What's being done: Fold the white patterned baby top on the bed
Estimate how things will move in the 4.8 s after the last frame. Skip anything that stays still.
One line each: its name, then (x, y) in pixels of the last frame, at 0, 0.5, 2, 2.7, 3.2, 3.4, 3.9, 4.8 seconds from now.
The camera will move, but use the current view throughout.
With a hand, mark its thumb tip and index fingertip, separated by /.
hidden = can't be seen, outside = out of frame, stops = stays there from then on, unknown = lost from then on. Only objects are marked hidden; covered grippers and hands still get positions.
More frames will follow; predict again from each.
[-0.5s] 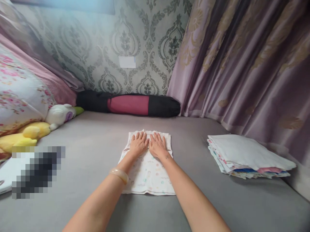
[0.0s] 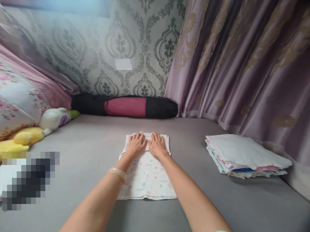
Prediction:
left hand: (146, 140)/(145, 136) (140, 137)/(139, 136) (146, 143)/(144, 137) (145, 144)/(145, 137) (142, 144)/(142, 138) (133, 150)/(131, 142) (119, 178)/(117, 165) (110, 186)/(117, 182)
right hand: (150, 139)/(152, 133) (150, 140)/(152, 134) (151, 139)/(154, 133) (148, 145)/(147, 138) (149, 148)/(148, 141) (165, 153)/(162, 146) (173, 178)/(171, 174) (187, 183)/(173, 179)

